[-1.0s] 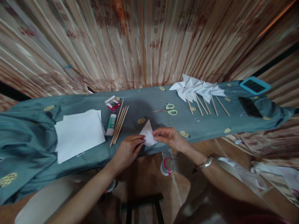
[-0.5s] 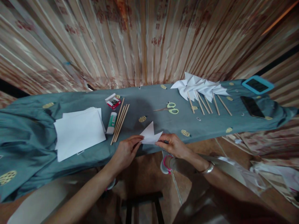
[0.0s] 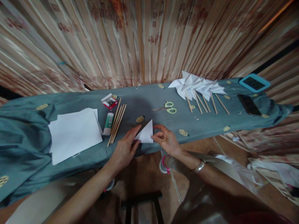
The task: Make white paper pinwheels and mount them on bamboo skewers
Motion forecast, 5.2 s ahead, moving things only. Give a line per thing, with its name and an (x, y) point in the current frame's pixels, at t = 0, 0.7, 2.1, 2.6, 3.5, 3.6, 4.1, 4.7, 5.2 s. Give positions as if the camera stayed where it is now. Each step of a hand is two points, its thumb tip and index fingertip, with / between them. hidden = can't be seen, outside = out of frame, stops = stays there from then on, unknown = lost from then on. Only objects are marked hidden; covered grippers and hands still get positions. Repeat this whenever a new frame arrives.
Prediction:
left hand: (139, 140)/(141, 127) (146, 146)/(150, 135) (150, 148)/(150, 133) (150, 148)/(150, 133) (150, 149)/(151, 134) (149, 148)/(151, 134) (147, 148)/(152, 137) (145, 150)/(153, 138) (132, 157)/(140, 143)
right hand: (152, 136)/(152, 128) (151, 136)/(151, 133) (153, 132)/(151, 130) (158, 128)/(150, 122) stops

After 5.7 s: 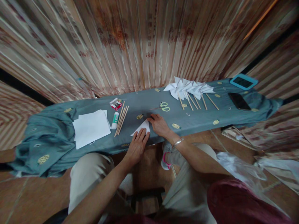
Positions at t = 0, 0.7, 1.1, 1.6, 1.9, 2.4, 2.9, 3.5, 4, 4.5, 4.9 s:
creased white paper square: (143, 128) (145, 127) (146, 127) (146, 126) (145, 125) (144, 122) (140, 131) (141, 134) stops
left hand: (143, 144)/(149, 133) (144, 137)/(147, 130) (145, 135)/(147, 131) (145, 134)/(147, 130) (145, 134)/(146, 131) (140, 127)/(142, 126) (138, 131)/(141, 135) (138, 133)/(141, 135) (138, 133)/(140, 137) stops
right hand: (152, 122)/(148, 120) (157, 124)/(152, 126) (155, 130)/(150, 132) (151, 132)/(149, 132) (150, 134)/(149, 133) (146, 127)/(145, 124) (138, 122)/(139, 124) (137, 128)/(138, 128) (138, 128)/(139, 128) (137, 127)/(139, 127) (135, 127)/(138, 128)

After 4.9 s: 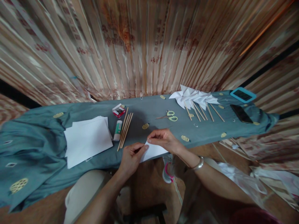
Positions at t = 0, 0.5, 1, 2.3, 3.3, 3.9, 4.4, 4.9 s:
creased white paper square: (153, 151) (152, 154) (152, 155) (140, 149) (134, 134) (126, 126) (132, 122) (142, 126)
left hand: (148, 146)/(148, 152) (148, 146)/(147, 155) (147, 146)/(146, 154) (136, 139)/(135, 139) (134, 138)/(134, 144) (125, 131)/(127, 134) (135, 134)/(135, 132) (135, 126)/(138, 129)
right hand: (147, 142)/(148, 142) (146, 143)/(147, 144) (145, 143)/(147, 145) (152, 143)/(154, 145) (140, 145)/(143, 146) (137, 132)/(140, 133) (147, 124)/(146, 124) (156, 127)/(154, 124)

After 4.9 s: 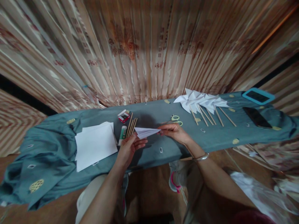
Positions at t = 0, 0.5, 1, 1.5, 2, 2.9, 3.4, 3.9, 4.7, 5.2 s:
creased white paper square: (145, 132) (149, 130) (147, 138) (149, 137) (149, 137) (156, 132) (152, 138) stops
green-handled scissors: (173, 121) (173, 121) (173, 121) (173, 121) (173, 121) (173, 121) (173, 121) (173, 121) (172, 121) (176, 133)
left hand: (138, 133)/(142, 135) (146, 135)/(147, 135) (147, 137)/(145, 134) (149, 136)/(146, 132) (146, 132)/(144, 132) (158, 138)/(154, 128) (147, 133)/(146, 130) (139, 138)/(134, 122) (153, 148)/(157, 142) (151, 147)/(148, 131)
right hand: (160, 133)/(157, 130) (164, 134)/(160, 131) (164, 130)/(159, 130) (160, 135)/(161, 139) (162, 134)/(162, 137) (158, 130)/(160, 135) (164, 128)/(165, 132) (168, 134)/(169, 136) (178, 123)/(173, 119) (181, 137)/(180, 134)

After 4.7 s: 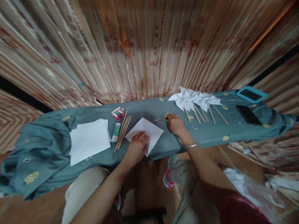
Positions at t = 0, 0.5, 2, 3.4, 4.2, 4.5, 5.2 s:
creased white paper square: (145, 134) (145, 135) (145, 120) (125, 111) stops
green-handled scissors: (165, 119) (169, 130) (166, 113) (136, 141) stops
left hand: (145, 144)/(149, 138) (143, 143)/(141, 128) (132, 128)/(131, 121) (133, 122)/(129, 119) (132, 124)/(130, 123) (134, 126)/(133, 127) (132, 126)/(131, 129)
right hand: (170, 120)/(166, 116) (173, 134)/(173, 131) (159, 115)/(162, 113) (141, 148)/(136, 145) stops

